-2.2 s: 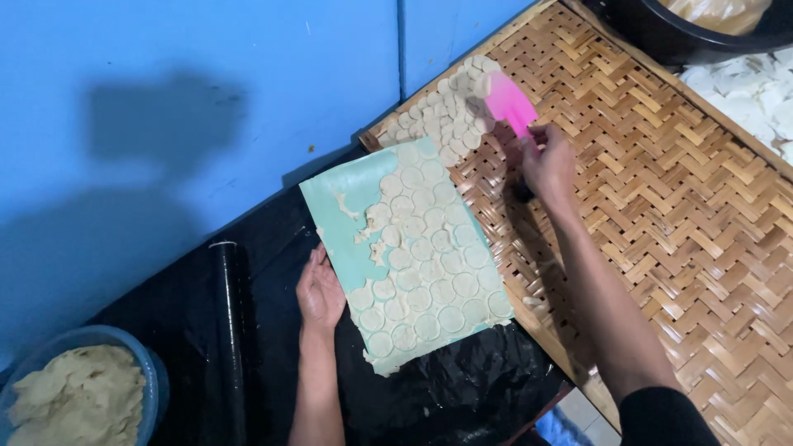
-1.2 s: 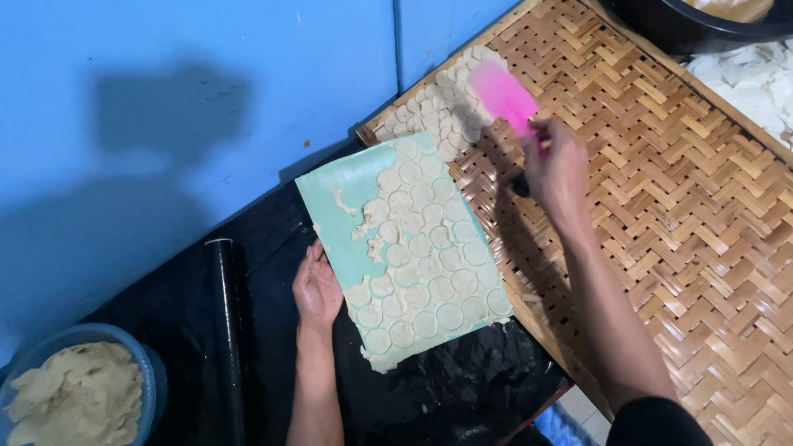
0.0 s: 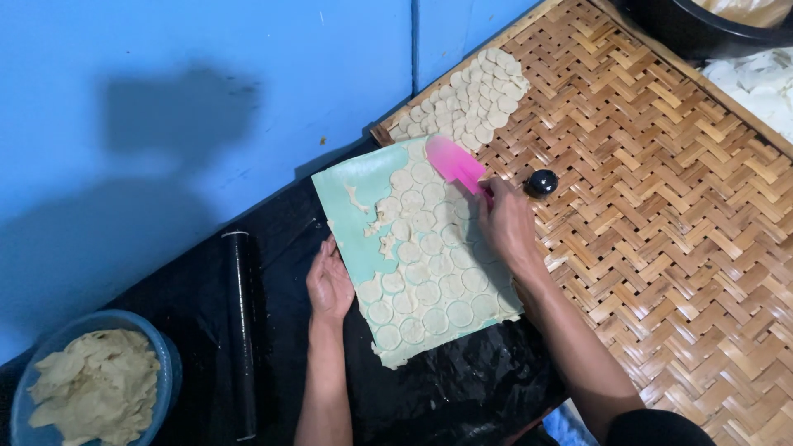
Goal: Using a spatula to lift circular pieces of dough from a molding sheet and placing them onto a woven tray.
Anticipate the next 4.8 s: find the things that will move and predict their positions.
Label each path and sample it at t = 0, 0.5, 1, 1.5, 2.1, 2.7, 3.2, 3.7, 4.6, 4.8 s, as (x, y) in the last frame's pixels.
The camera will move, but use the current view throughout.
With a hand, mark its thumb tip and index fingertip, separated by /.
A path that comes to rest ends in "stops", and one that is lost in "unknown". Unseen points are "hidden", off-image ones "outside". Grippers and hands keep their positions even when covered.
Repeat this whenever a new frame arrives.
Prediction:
pink spatula: (458, 165) (451, 167) (453, 165) (454, 167) (501, 128) (553, 82) (559, 80) (469, 180) (462, 181) (460, 182)
round dough piece: (418, 151) (418, 148) (424, 150) (427, 148) (476, 103) (527, 65) (522, 71) stops
right hand: (480, 196)/(484, 188) (478, 201)/(478, 196) (474, 195)/(479, 188) (475, 197)/(476, 196) (523, 166)/(519, 161) (567, 106)/(571, 107) (573, 117)/(582, 108) (492, 209)/(502, 201) (489, 208)/(492, 197) (489, 208)/(490, 199)

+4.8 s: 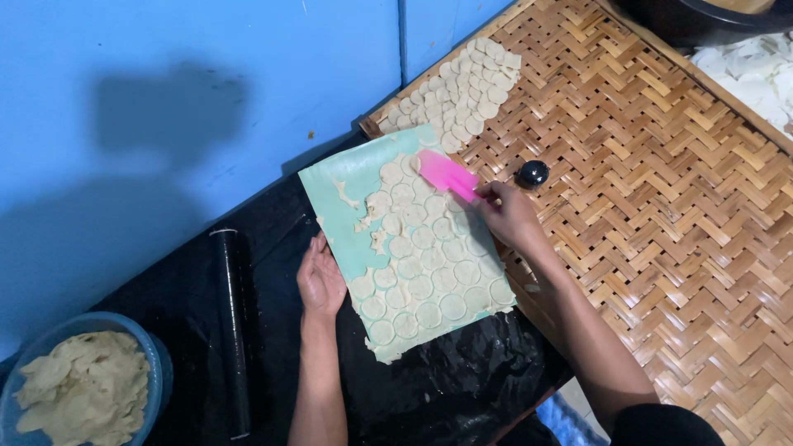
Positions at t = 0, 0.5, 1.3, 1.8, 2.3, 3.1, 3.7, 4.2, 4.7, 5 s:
pink spatula: (450, 176) (449, 176) (445, 161) (376, 224) (372, 231) (479, 124) (553, 80) (549, 71) (428, 174) (422, 170)
round dough piece: (414, 164) (415, 163) (414, 142) (336, 221) (332, 229) (445, 103) (525, 66) (517, 71) stops
left hand: (310, 241)/(333, 223) (309, 241)/(331, 224) (310, 240)/(333, 223) (314, 242)/(330, 226) (337, 247)/(336, 221) (345, 250)/(338, 222) (338, 244)/(339, 219) (330, 243)/(336, 221) stops
right hand: (479, 202)/(480, 193) (477, 200)/(481, 188) (468, 194)/(469, 190) (413, 244)/(413, 244) (406, 251)/(406, 246) (499, 163)/(504, 156) (563, 109)/(572, 104) (566, 113)/(572, 101) (467, 208)/(461, 190) (463, 202)/(457, 187)

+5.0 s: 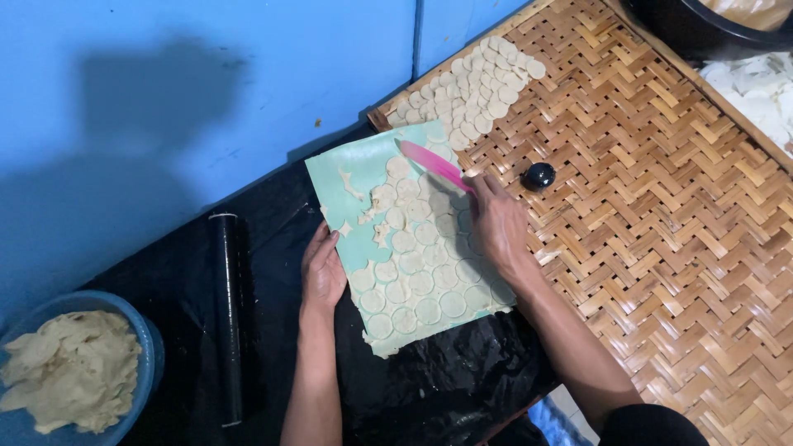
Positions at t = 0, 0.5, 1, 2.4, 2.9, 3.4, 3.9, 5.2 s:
pink spatula: (434, 164) (461, 166) (444, 176) (448, 158) (428, 174) (445, 183) (439, 170) (562, 92)
round dough piece: (398, 167) (398, 167) (398, 167) (398, 167) (399, 154) (399, 152) (398, 154) (536, 78)
right hand: (473, 198)/(468, 183) (486, 201)/(490, 193) (472, 206)/(472, 196) (478, 199)/(476, 177) (469, 208)/(460, 190) (481, 211)/(478, 197) (465, 199)/(469, 188) (578, 127)/(588, 112)

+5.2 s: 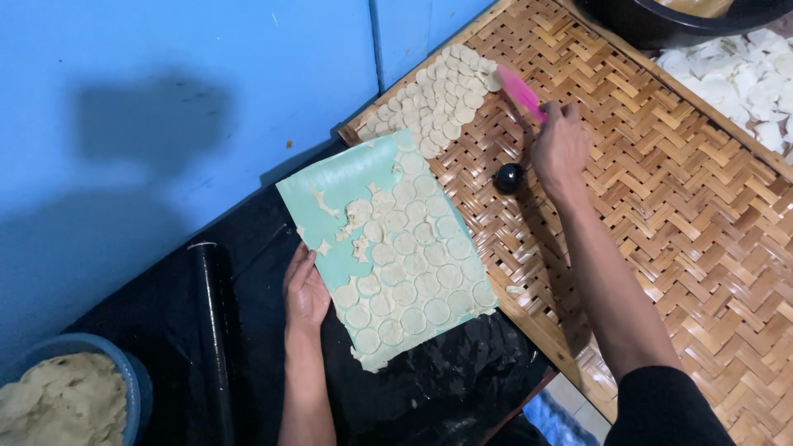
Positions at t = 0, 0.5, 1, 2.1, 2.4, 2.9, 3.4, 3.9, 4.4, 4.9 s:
pink spatula: (520, 93) (466, 167) (453, 171) (444, 172) (440, 175) (469, 133) (497, 53) (493, 41) (494, 84) (467, 186)
round dough piece: (410, 162) (410, 162) (410, 162) (407, 164) (404, 162) (434, 114) (471, 38) (472, 29) (463, 45) (463, 45)
right hand: (540, 126)/(547, 111) (496, 198)/(498, 184) (475, 199)/(481, 190) (468, 195)/(473, 185) (469, 199)/(466, 195) (492, 171)/(491, 164) (509, 79)/(518, 73) (519, 71)/(515, 51) (517, 123)/(518, 109) (493, 217)/(499, 204)

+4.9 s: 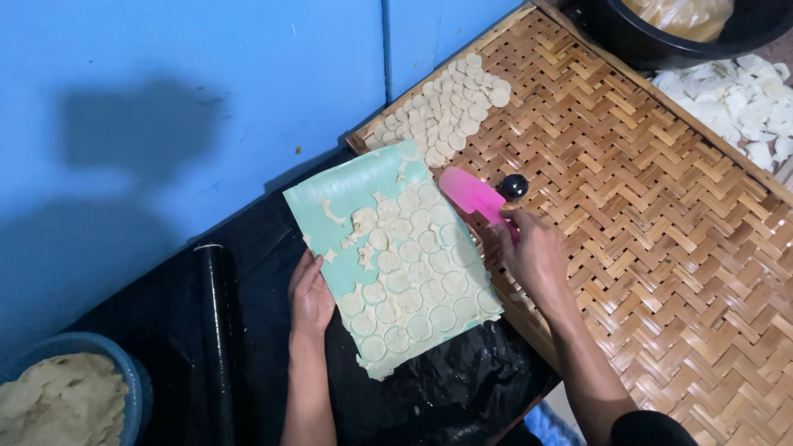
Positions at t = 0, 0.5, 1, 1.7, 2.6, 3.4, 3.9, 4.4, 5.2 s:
pink spatula: (475, 196) (476, 201) (465, 203) (471, 180) (511, 65) (453, 194) (452, 186) (433, 211) (458, 198)
round dough piece: (428, 193) (428, 193) (428, 193) (435, 162) (485, 57) stops
right hand: (500, 226)/(506, 214) (499, 227)/(505, 221) (492, 226)/(493, 223) (499, 213)/(497, 206) (515, 83)/(533, 79) (491, 221)/(487, 210) (483, 216)/(485, 205) (476, 235)/(468, 225) (488, 219)/(492, 210)

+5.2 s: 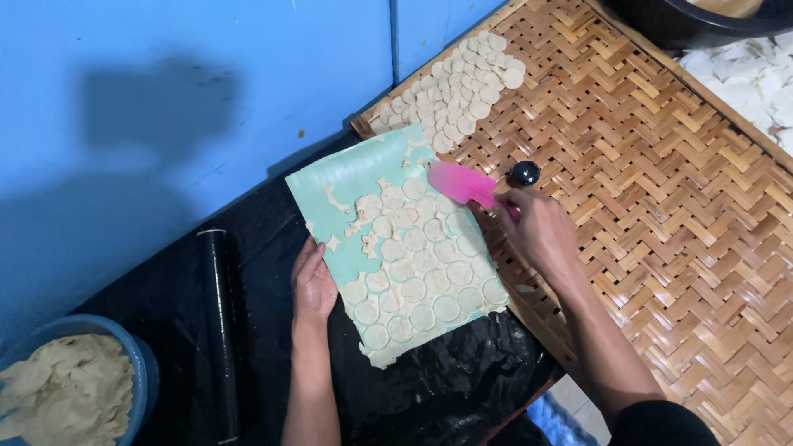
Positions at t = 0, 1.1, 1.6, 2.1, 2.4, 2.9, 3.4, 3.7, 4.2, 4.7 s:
pink spatula: (466, 186) (467, 162) (544, 60) (536, 54) (550, 52) (447, 188) (433, 195) (430, 197) (438, 194) (350, 216)
round dough piece: (414, 187) (431, 147) (518, 41) (510, 44) stops
right hand: (496, 209)/(502, 199) (500, 192)/(500, 191) (557, 89)/(565, 86) (546, 85)/(562, 68) (568, 85)/(575, 73) (482, 215)/(483, 202) (474, 217)/(469, 203) (465, 218)/(463, 206) (476, 220)/(479, 215) (391, 237)/(390, 223)

